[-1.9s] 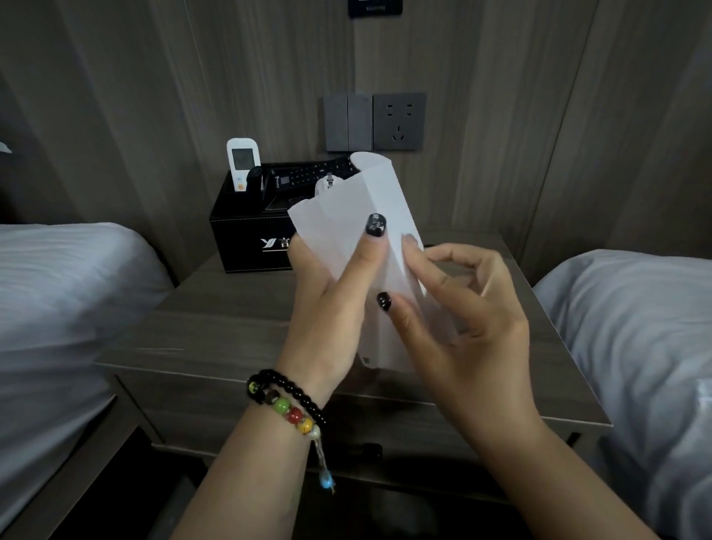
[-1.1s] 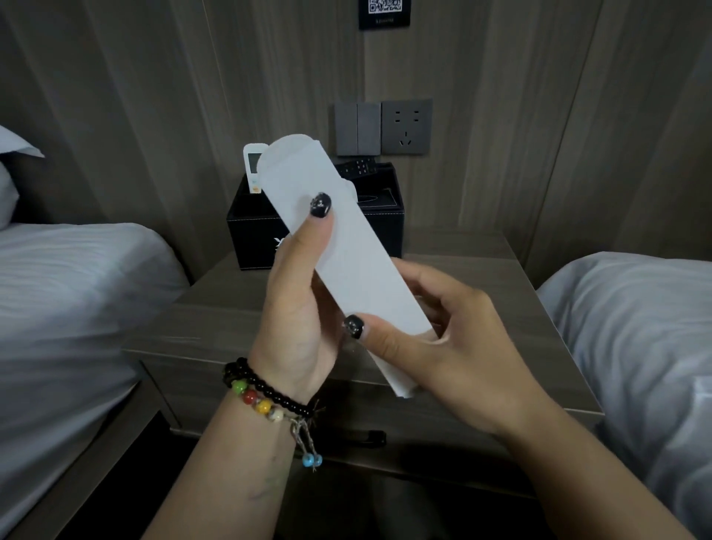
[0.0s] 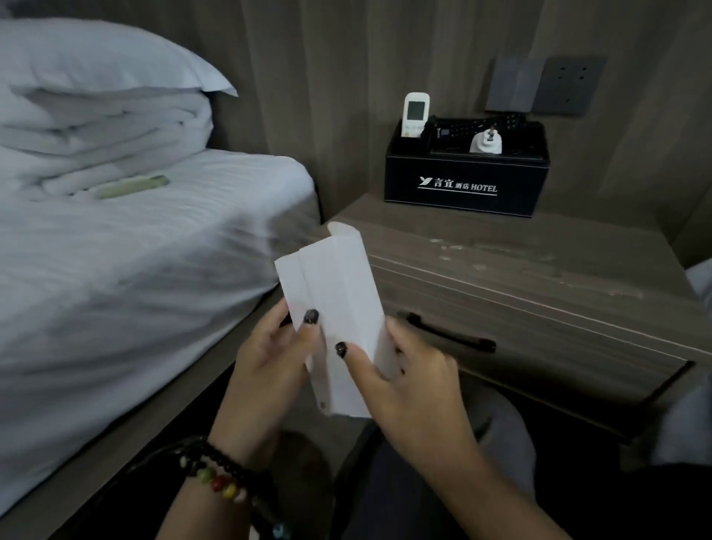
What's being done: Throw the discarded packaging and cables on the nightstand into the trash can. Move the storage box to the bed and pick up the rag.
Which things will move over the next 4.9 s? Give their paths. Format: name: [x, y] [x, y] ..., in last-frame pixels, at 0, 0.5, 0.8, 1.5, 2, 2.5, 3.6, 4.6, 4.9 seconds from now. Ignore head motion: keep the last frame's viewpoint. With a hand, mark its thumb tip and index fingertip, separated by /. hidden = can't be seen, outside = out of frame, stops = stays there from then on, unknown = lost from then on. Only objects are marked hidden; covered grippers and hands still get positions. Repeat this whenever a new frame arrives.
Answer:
white cardboard packaging: [337, 321] [210, 397] [188, 468] outside outside hidden hidden hidden hidden
left hand: [323, 319]/[327, 288] [197, 384]/[180, 362] [146, 489]/[145, 415] outside [172, 504]/[163, 493] [306, 316]/[315, 296] [405, 174]/[406, 155] [406, 180]/[406, 166] [401, 175]/[391, 164]
right hand: [346, 346]/[362, 330] [244, 426]/[248, 376] [232, 484]/[224, 434] [233, 496]/[233, 460] [241, 447]/[237, 414] [443, 279]/[436, 240] [483, 182]/[478, 150] [422, 194]/[437, 149] [426, 195]/[437, 143]

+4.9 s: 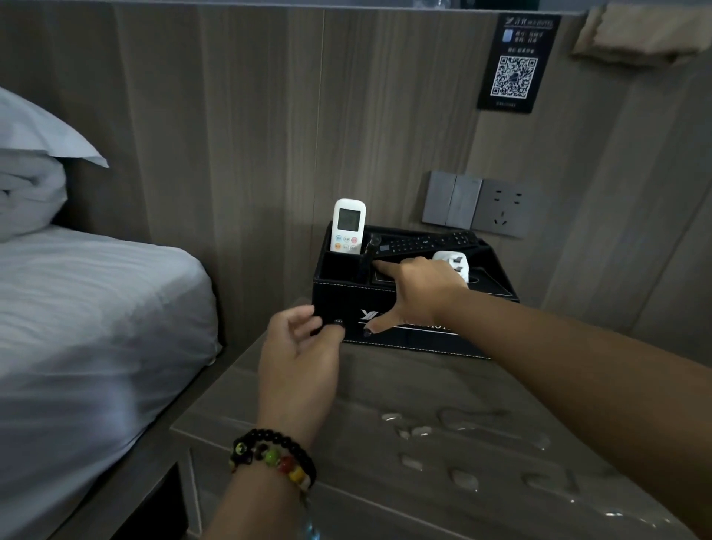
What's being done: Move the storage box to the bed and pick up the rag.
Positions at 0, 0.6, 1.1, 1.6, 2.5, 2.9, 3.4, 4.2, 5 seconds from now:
black storage box with remotes: [409, 292] [426, 266] [626, 287] outside outside outside stops
beige rag: [645, 33] [645, 33] [645, 33] [645, 33] [645, 33] [645, 33] [645, 33] [657, 2] outside
left hand: [337, 320]/[320, 301] [309, 270]/[341, 261] [658, 361]/[545, 286] outside outside outside [656, 239]/[645, 170] [539, 254]/[547, 204] outside
right hand: [366, 331]/[375, 259] [397, 328]/[382, 215] outside/[635, 222] outside outside outside [703, 141]/outside [648, 74]/[683, 4] outside

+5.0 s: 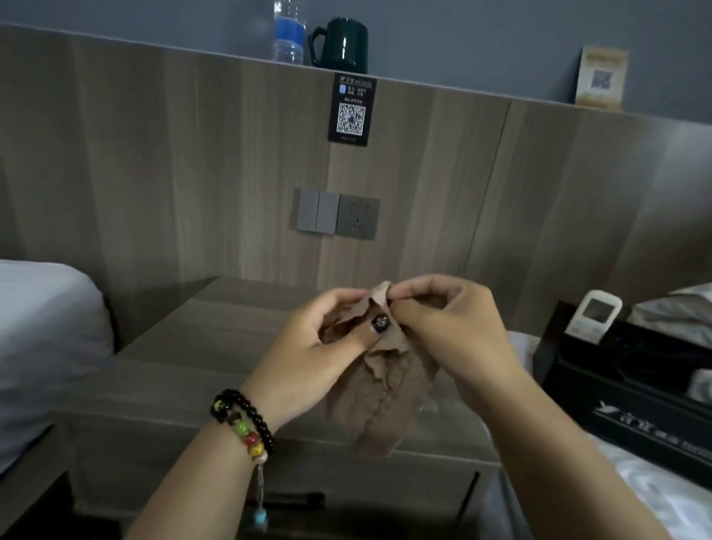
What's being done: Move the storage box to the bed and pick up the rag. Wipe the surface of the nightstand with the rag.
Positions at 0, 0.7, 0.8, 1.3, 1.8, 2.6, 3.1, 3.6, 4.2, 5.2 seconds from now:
beige rag: [380, 373] [365, 445] [361, 441] [394, 526] [349, 484] [378, 425] [371, 379] [359, 387] [314, 394] [350, 420]
left hand: [391, 320]/[385, 298] [363, 382]/[380, 376] [364, 375]/[379, 367] [367, 464]/[352, 453] [260, 377]/[253, 415] [361, 416]/[345, 378] [356, 374]/[342, 348] [343, 385]/[329, 354] [291, 394]/[282, 360] [370, 421]/[335, 412]
right hand: [389, 305]/[385, 304] [389, 430]/[394, 418] [400, 438]/[396, 399] [399, 477]/[395, 459] [408, 447]/[420, 457] [400, 437]/[419, 441] [389, 378]/[404, 368] [371, 387]/[394, 363] [324, 397]/[349, 368] [377, 406]/[332, 391]

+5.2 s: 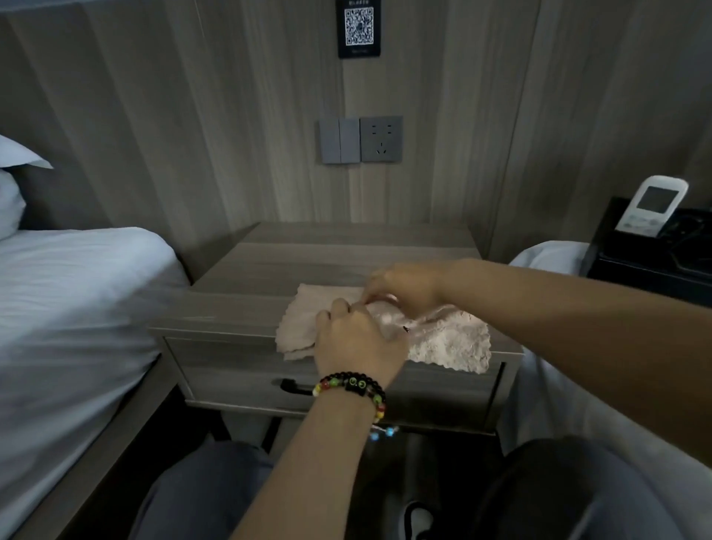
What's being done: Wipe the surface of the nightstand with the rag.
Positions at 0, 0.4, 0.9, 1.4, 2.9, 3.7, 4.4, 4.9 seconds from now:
beige rag: [384, 327] [415, 347] [434, 201] [431, 305] [422, 253] [453, 300] [416, 238] [376, 270]
left hand: [398, 324]/[368, 320] [374, 316]/[377, 316] [406, 184]/[417, 182] [395, 328]/[406, 296] [348, 270]/[349, 251] [354, 304]/[357, 286] [361, 298]/[354, 277] [329, 286]/[311, 243]
right hand: [407, 314]/[366, 305] [420, 316]/[421, 311] [468, 185]/[472, 186] [416, 306]/[423, 283] [401, 257]/[404, 241] [440, 303]/[445, 276] [394, 237]/[406, 234] [353, 276]/[352, 264]

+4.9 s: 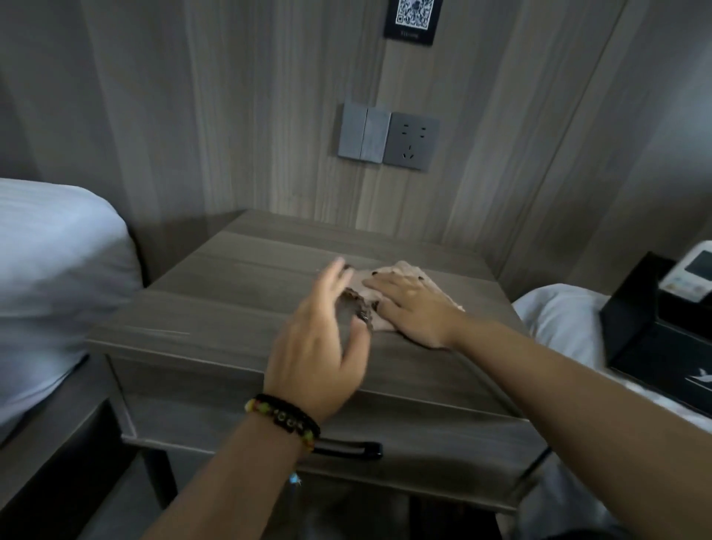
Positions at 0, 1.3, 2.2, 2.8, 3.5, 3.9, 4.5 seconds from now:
beige rag: [398, 294] [262, 315] [303, 281] [375, 249] [234, 237] [235, 302] [408, 333]
left hand: [364, 315]/[345, 254] [165, 280]/[175, 260] [210, 286]/[210, 278] [202, 286]/[212, 276] [184, 288]/[196, 268] [127, 275]/[133, 251] [307, 250]/[303, 246]
right hand: [375, 298]/[366, 281] [246, 325]/[240, 292] [285, 286]/[275, 266] [367, 245]/[370, 251] [212, 238]/[205, 239] [193, 322]/[174, 303] [385, 340]/[371, 311]

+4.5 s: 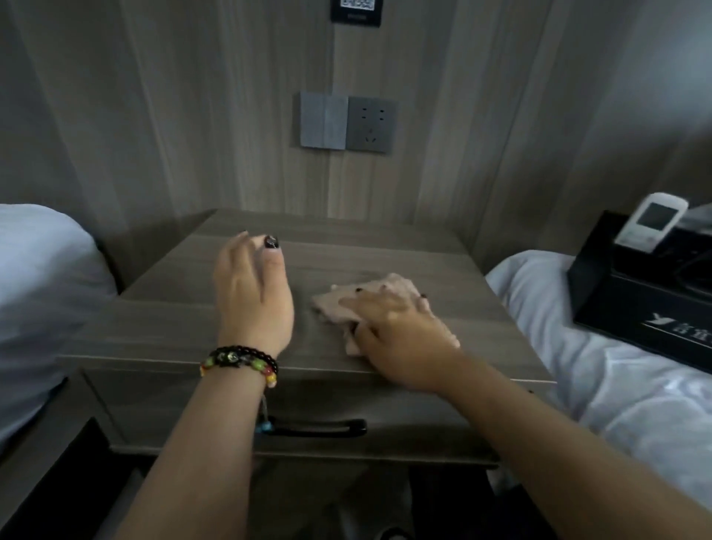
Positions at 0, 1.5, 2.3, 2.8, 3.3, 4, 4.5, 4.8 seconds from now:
beige rag: [380, 312] [299, 271] [326, 252] [236, 219] [193, 257] [364, 338] [464, 343] [443, 296]
left hand: [268, 242]/[268, 239] [256, 294]/[230, 266] [162, 283]/[147, 274] [162, 284]/[148, 265] [117, 273]/[49, 261] [225, 266]/[217, 247] [324, 307]/[305, 284] [301, 301]/[292, 284]
right hand: [359, 321]/[343, 295] [280, 278]/[271, 259] [303, 260]/[293, 251] [216, 230]/[203, 224] [160, 278]/[132, 274] [342, 369]/[320, 327] [463, 358]/[437, 325] [433, 297]/[419, 278]

